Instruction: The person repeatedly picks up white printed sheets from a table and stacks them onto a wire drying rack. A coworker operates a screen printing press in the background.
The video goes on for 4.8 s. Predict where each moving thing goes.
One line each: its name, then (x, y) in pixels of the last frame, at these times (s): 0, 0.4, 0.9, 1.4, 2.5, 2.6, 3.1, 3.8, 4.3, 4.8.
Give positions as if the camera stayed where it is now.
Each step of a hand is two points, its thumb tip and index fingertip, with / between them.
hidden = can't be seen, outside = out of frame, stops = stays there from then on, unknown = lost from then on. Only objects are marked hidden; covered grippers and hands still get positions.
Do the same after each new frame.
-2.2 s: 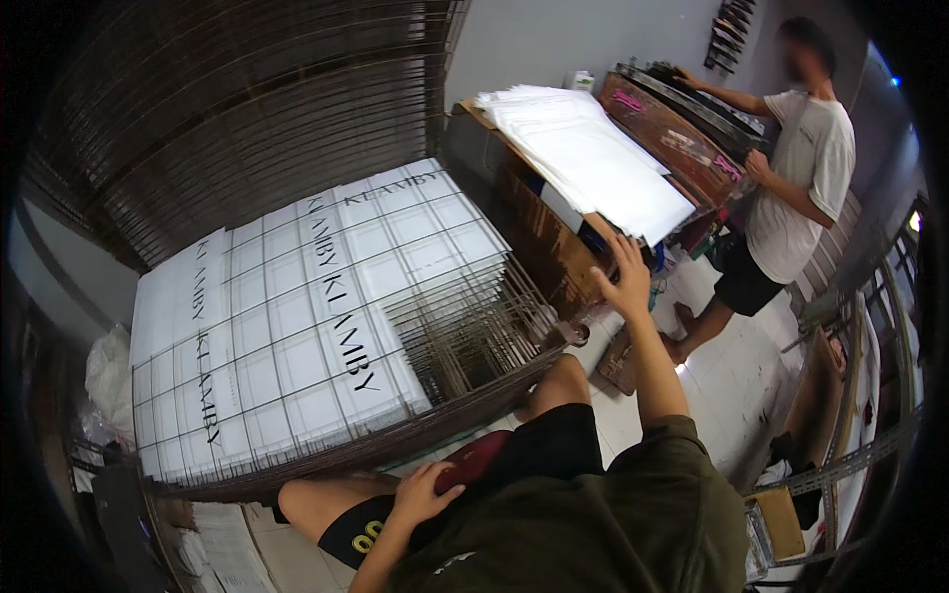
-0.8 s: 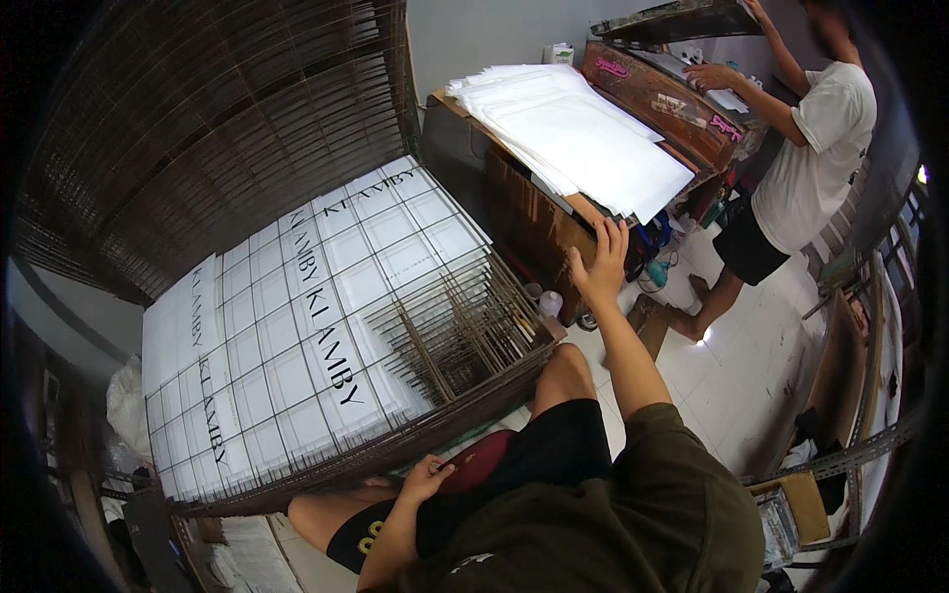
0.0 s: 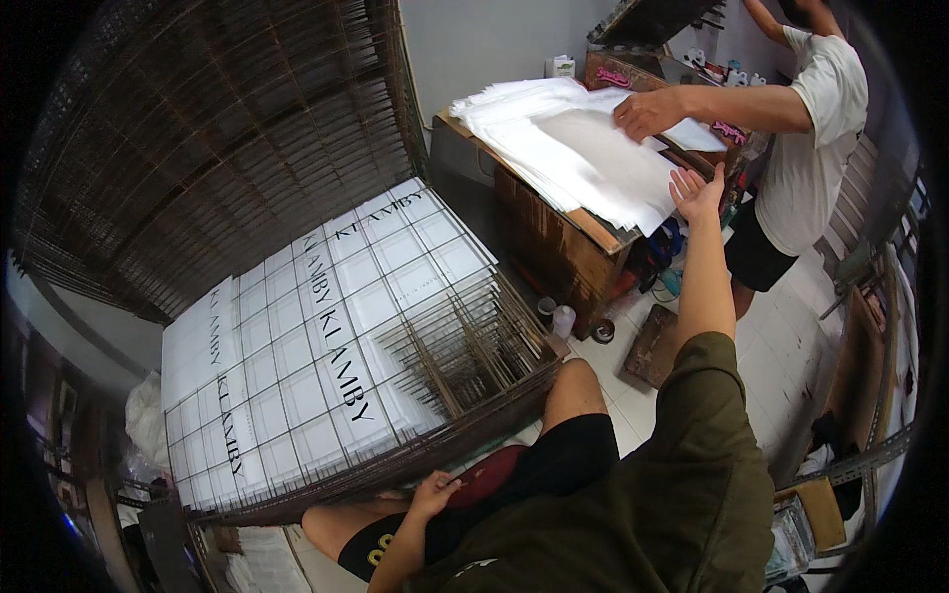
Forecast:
white KLAMBY printed sheet: (645, 123) (587, 157) (590, 205) (390, 299) (252, 389) (269, 355) (283, 296) (283, 282) (277, 291) (282, 285)
left hand: (458, 483)/(448, 479) (490, 495)/(480, 484) (522, 221)/(530, 235) (219, 204)/(263, 192) (342, 548)/(346, 548) (343, 548)/(347, 549) (349, 544)/(350, 543) (351, 545)/(351, 543) (348, 549)/(348, 546) (416, 513)/(398, 512)
right hand: (722, 164)/(688, 173) (661, 184)/(657, 185) (610, 239)/(607, 228) (571, 271)/(521, 264) (224, 246)/(198, 248) (274, 210)/(251, 201) (354, 246)/(348, 230) (354, 241)/(348, 228) (350, 245)/(343, 230) (579, 223)/(586, 205)

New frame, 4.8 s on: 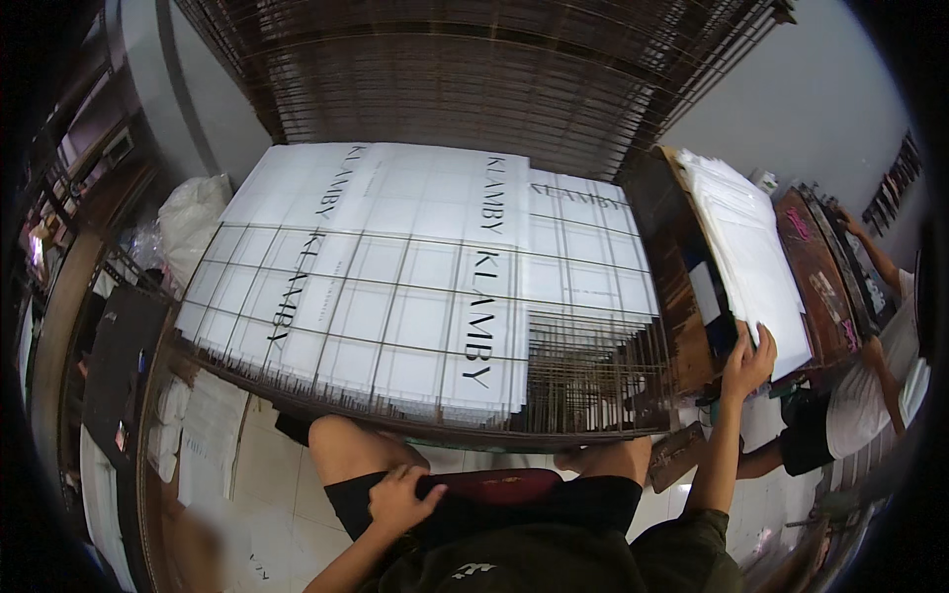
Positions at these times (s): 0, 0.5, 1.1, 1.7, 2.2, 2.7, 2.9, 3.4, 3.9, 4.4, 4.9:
white KLAMBY printed sheet: hidden hidden hidden (847, 275) (779, 294) (788, 354) (791, 364) (443, 391) (260, 453) (176, 286) (228, 278)
left hand: (446, 490)/(426, 478) (513, 485)/(501, 483) (506, 480)/(498, 479) (494, 474)/(487, 472) (541, 510)/(537, 500) (774, 337)/(770, 336) (788, 276)/(784, 276) (257, 196)/(323, 192) (332, 480)/(309, 472) (343, 480)/(314, 469) (344, 478)/(317, 466)
right hand: (748, 335)/(761, 325) (725, 365)/(761, 364) (728, 380)/(761, 366) (820, 366)/(804, 362) (807, 329)/(803, 325) (772, 345)/(764, 334) (727, 365)/(711, 338) (618, 335)/(592, 312) (239, 356)/(158, 343) (243, 186)/(229, 150) (293, 290)/(306, 257)

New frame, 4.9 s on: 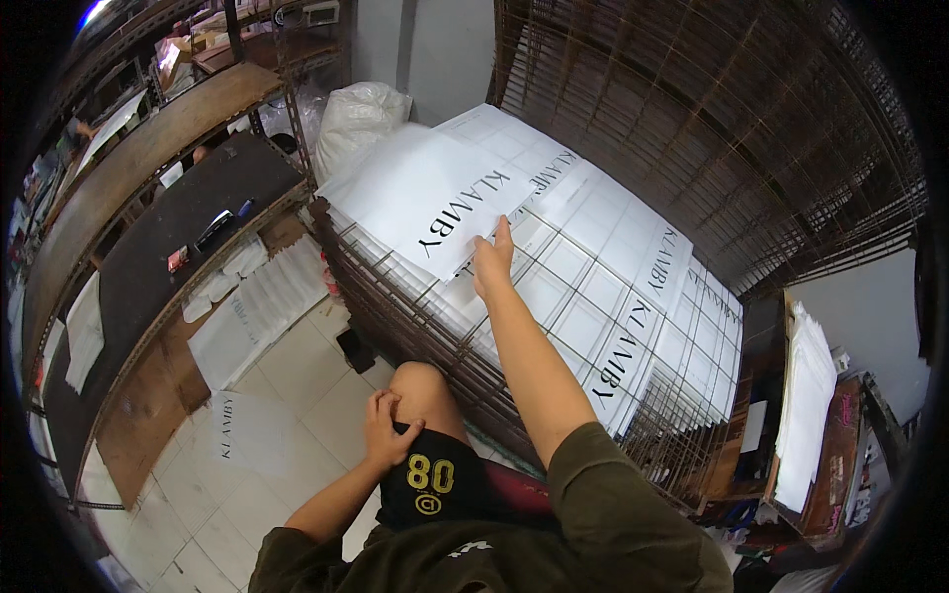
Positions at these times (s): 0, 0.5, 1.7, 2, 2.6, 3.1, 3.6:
white KLAMBY printed sheet: (423, 193) (424, 213) (424, 222) (423, 219) (422, 208) stops
white KLAMBY printed sheet: hidden hidden hidden hidden hidden (862, 464) (801, 445)
left hand: (421, 423)/(399, 399) (420, 423)/(398, 399) (416, 421)/(396, 398) (416, 421)/(395, 399) (424, 424)/(409, 399) (453, 419)/(445, 402) (505, 442)/(498, 429)
right hand: (478, 241)/(501, 220) (484, 261)/(506, 239) (496, 267)/(515, 247) (495, 266)/(516, 248) (727, 410)/(735, 401) (807, 519)/(790, 509) (809, 490)/(807, 488)

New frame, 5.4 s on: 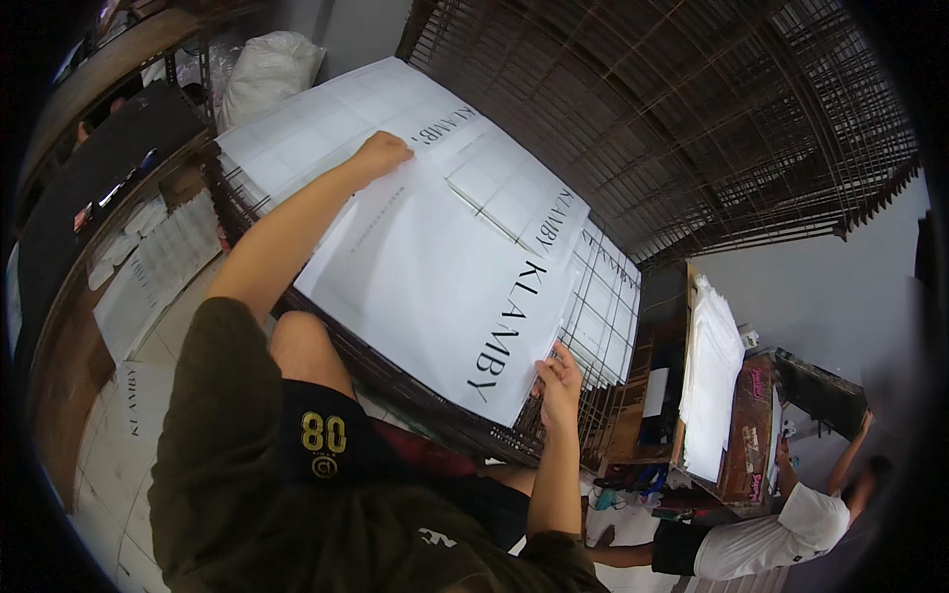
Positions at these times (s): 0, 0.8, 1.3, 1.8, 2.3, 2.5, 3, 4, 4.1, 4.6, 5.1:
white KLAMBY printed sheet: (437, 289) (440, 275) (446, 272) (470, 278) (476, 284) stops
left hand: (412, 155)/(410, 161) (437, 487)/(433, 479) (434, 483)/(424, 468) (425, 476)/(416, 465) (424, 471)/(415, 461) (423, 470)/(415, 463) (423, 476)/(410, 465) (424, 468)/(414, 462) (424, 467)/(414, 461) (419, 453)/(413, 445) (420, 456)/(414, 446)
right hand: (540, 364)/(552, 344) (538, 341)/(553, 323) (537, 341)/(550, 326) (531, 337)/(541, 323) (561, 351)/(574, 339) (608, 409)/(620, 403) (597, 437)/(611, 436) (598, 436)/(610, 436) (605, 439)/(614, 437) (734, 492)/(720, 479) (750, 493)/(731, 471)

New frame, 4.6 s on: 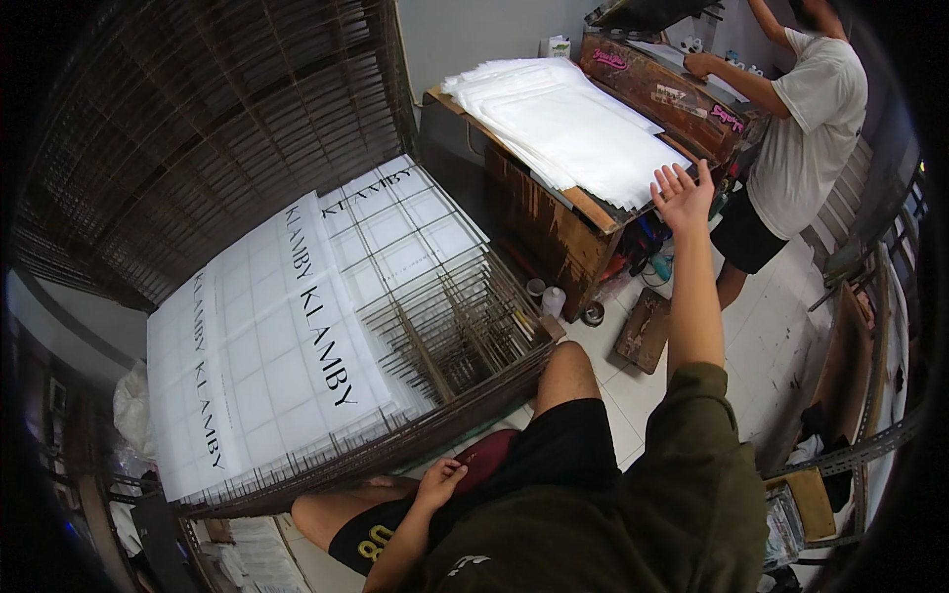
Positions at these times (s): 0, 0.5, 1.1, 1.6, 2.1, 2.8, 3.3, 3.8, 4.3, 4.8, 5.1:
white KLAMBY printed sheet: (670, 64) (670, 64) (617, 164) (590, 208) (382, 151) (354, 196) (384, 220) (381, 224) (384, 217) stops
wire drying rack shelf: (222, 141) (222, 141) (222, 141) (222, 141) (222, 141) (222, 141) (222, 141) (222, 141) (222, 141) (252, 295) (273, 350)
left hand: (465, 469)/(459, 467) (464, 472)/(457, 469) (553, 341)/(551, 339) (541, 218)/(540, 203) (273, 121)/(286, 122) (322, 242)/(316, 230) (346, 278)/(340, 268) (343, 278)/(330, 266) (298, 490)/(263, 486) (444, 559)/(454, 555) (476, 544)/(481, 545)
right hand: (701, 159)/(676, 164) (718, 137)/(676, 144) (615, 225)/(615, 221) (671, 278)/(658, 274) (524, 46)/(500, 53) (473, 154)/(468, 156) (480, 217)/(480, 222) (476, 217)/(483, 212) outside unknown

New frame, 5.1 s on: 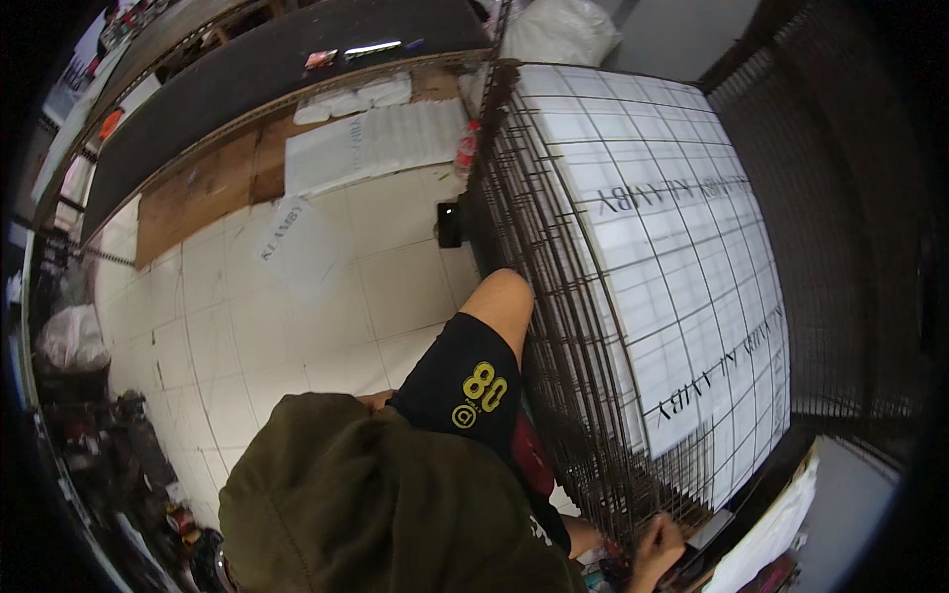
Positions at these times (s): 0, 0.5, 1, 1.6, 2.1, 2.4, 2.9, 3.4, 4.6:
wire drying rack shelf: (675, 282) (657, 293) stops
red padded metal chair: (526, 460) (347, 476) (361, 327) (377, 277) stops
left hand: (417, 416)/(409, 412) (397, 423)/(378, 411) (342, 297)/(318, 286) (419, 338)/(387, 307) (518, 416)/(506, 408) (563, 528)/(568, 523) (564, 522)/(570, 511) (619, 516)/(628, 482) unknown
right hand: (660, 517)/(665, 513) (714, 471)/(722, 462) (734, 374)/(736, 363) (743, 361)/(747, 343) (632, 566)/(638, 559) (550, 588)/(556, 574) outside (704, 588)/(703, 584) (781, 556)/(783, 521)

